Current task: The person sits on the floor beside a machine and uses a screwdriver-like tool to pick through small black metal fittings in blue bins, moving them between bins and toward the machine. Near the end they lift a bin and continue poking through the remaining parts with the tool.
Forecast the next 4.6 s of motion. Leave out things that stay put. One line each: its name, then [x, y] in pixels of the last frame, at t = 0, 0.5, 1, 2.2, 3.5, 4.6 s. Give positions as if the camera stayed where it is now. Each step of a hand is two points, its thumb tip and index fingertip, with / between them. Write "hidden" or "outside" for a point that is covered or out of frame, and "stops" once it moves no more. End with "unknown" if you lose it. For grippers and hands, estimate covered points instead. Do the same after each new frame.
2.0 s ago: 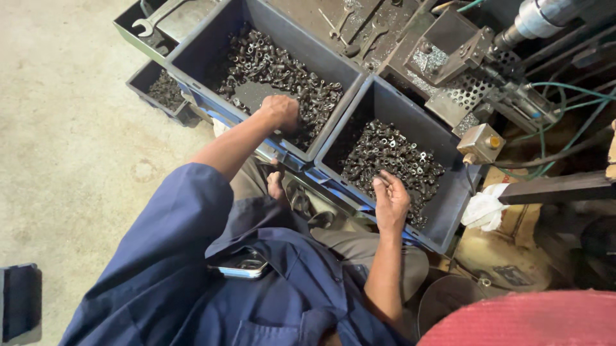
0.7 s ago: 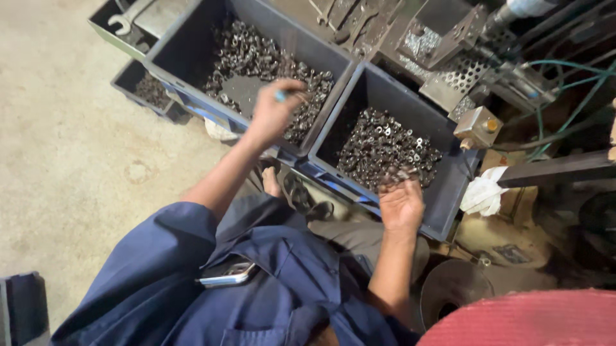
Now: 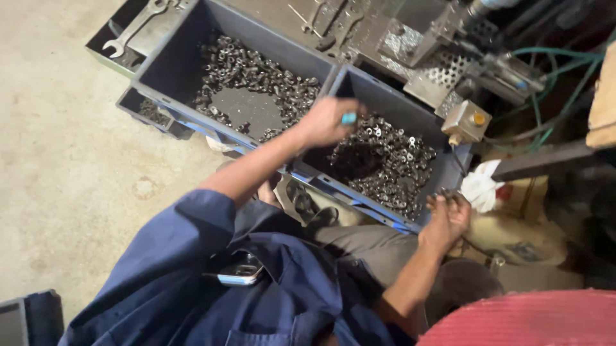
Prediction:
teal-handled screwdriver: [354, 115] [457, 39] [402, 79] [359, 134] [310, 55] [301, 57]
small black metal fitting: [449, 194] [438, 190] [435, 193] hidden hidden hidden
left hand: [359, 125]/[364, 115] [442, 36]/[442, 30] [394, 82]/[391, 76] [342, 140]/[354, 129] [305, 83]/[306, 75] [306, 80]/[306, 80]
right hand: [441, 197]/[453, 192] [438, 197]/[446, 194] [444, 196]/[444, 193] [444, 85]/[464, 68] [348, 169]/[356, 157] [366, 174]/[374, 167]

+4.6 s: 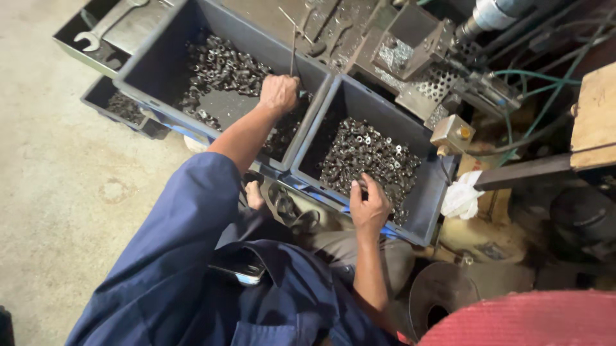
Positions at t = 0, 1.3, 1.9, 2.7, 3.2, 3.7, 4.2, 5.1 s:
teal-handled screwdriver: [293, 63] [344, 120] [347, 137] [444, 65] [357, 123] [347, 142] [348, 140] [317, 91]
small black metal fitting: hidden [352, 151] [403, 173] [399, 190] [410, 182] [441, 74] [442, 65] hidden
left hand: [297, 86]/[296, 86] [337, 160]/[345, 147] [323, 165]/[346, 130] [433, 56]/[430, 54] [349, 127]/[351, 122] [333, 147]/[339, 139] [333, 146]/[341, 137] [324, 104]/[324, 92]
right hand: [357, 182]/[364, 175] [352, 157]/[352, 148] [398, 173]/[408, 164] [403, 194]/[408, 195] [417, 185]/[419, 179] [451, 70]/[451, 69] [449, 57]/[452, 52] [424, 161]/[453, 149]

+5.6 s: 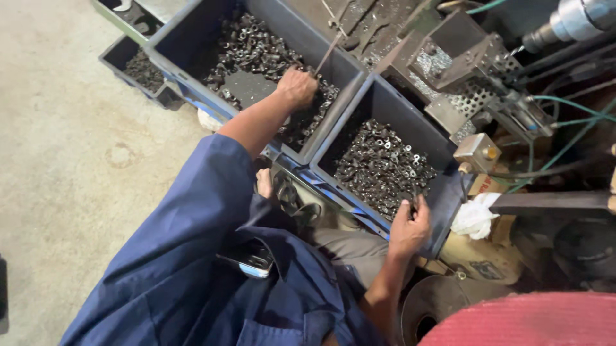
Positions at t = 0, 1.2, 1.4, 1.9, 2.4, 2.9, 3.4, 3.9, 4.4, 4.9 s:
teal-handled screwdriver: [322, 63] [325, 69] [364, 117] [383, 145] [373, 140] [403, 111] [489, 81] [383, 122] [368, 145] [370, 143]
small black metal fitting: hidden [340, 98] [373, 158] [381, 184] [451, 209] [445, 210] [444, 209] [449, 199] [476, 87] [478, 84]
left hand: [312, 89]/[311, 89] [337, 109]/[334, 103] [367, 153]/[366, 146] [373, 184]/[374, 173] [344, 171]/[367, 136] [398, 118]/[410, 108] [475, 70]/[477, 66] [379, 124]/[386, 120] [353, 147]/[364, 139] [354, 147]/[365, 139]
right hand: [406, 202]/[420, 195] [394, 192]/[404, 182] [372, 182]/[386, 163] [378, 191]/[385, 182] [443, 210]/[452, 208] [438, 211]/[448, 208] [445, 217]/[449, 214] [455, 203]/[457, 199] [487, 86]/[484, 85] [495, 76]/[493, 76]

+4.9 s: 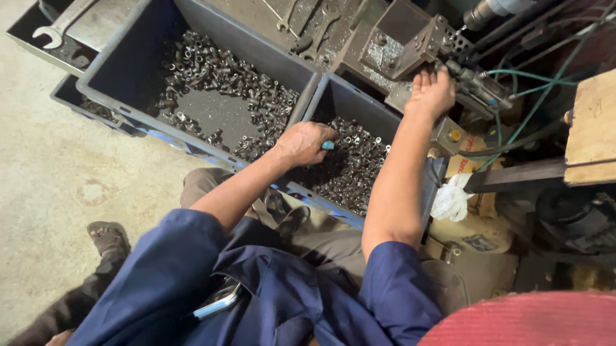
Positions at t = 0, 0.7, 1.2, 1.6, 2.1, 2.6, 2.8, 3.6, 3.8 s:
teal-handled screwdriver: [337, 143] [339, 139] [306, 95] [274, 92] [264, 112] [256, 106] [266, 109] [332, 158] [337, 156]
small black metal fitting: hidden hidden hidden hidden hidden hidden hidden [346, 178] [383, 185]
left hand: [322, 150]/[331, 140] [324, 148]/[339, 134] [312, 109]/[316, 97] [256, 110]/[253, 113] [257, 114]/[251, 118] [250, 116]/[246, 118] [260, 118]/[258, 113] [342, 179]/[338, 168] [333, 169]/[338, 152]
right hand: [450, 56]/[448, 56] [447, 110]/[457, 103] [431, 154]/[459, 143] [398, 199]/[410, 192] [394, 199]/[403, 191] [391, 198]/[401, 191] [390, 196]/[401, 189] [343, 186]/[349, 174] [377, 189]/[386, 181]

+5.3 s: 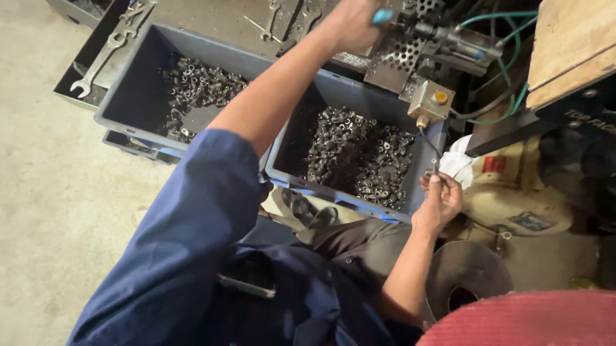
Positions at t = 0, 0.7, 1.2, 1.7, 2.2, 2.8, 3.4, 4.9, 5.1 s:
teal-handled screwdriver: [387, 16] [324, 133] [324, 133] [325, 132] [324, 130] [323, 126] [249, 80] [270, 100] [299, 117]
small black metal fitting: [434, 168] [409, 48] [411, 28] hidden hidden hidden hidden hidden hidden
small black metal fitting: hidden hidden hidden hidden hidden hidden hidden [304, 132] [331, 152]
left hand: [384, 32]/[381, 22] [310, 141]/[316, 131] [311, 141]/[314, 132] [311, 141]/[317, 129] [311, 140]/[317, 127] [311, 136]/[319, 122] [245, 105]/[248, 96] [300, 139]/[299, 130] [325, 157]/[323, 148]
right hand: [434, 177]/[440, 175] [419, 44]/[421, 43] [416, 19]/[420, 16] [436, 104]/[450, 89] [446, 72]/[493, 39] [339, 103]/[371, 64] [365, 171]/[374, 161] [342, 153]/[350, 128] [329, 166]/[335, 146]

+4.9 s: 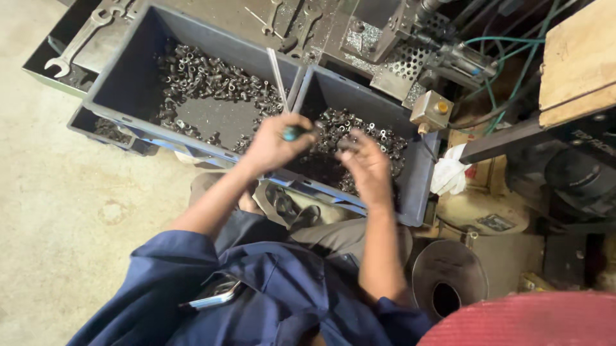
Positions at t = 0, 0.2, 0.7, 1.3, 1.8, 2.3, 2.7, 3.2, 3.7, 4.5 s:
teal-handled screwdriver: [283, 98] [310, 118] [322, 133] [408, 39] [339, 91] [328, 138] [329, 138] [329, 137] [327, 138] [308, 108]
small black metal fitting: [315, 133] [338, 154] [412, 173] [416, 173] [414, 168] [412, 59] [417, 42] hidden hidden hidden
left hand: [311, 139]/[309, 130] [334, 158]/[332, 149] [308, 163]/[319, 130] [393, 45]/[395, 30] [341, 99]/[344, 91] [312, 144]/[320, 133] [312, 146]/[319, 135] [312, 145]/[319, 132] [312, 147]/[319, 134] [306, 121]/[313, 106]
right hand: [349, 155]/[357, 131] [334, 167]/[340, 147] [402, 178]/[416, 169] [411, 181]/[421, 175] [415, 175]/[418, 172] [420, 55]/[421, 54] [425, 30]/[427, 29] [419, 80]/[426, 67] [431, 115]/[452, 99] [379, 176]/[390, 165]

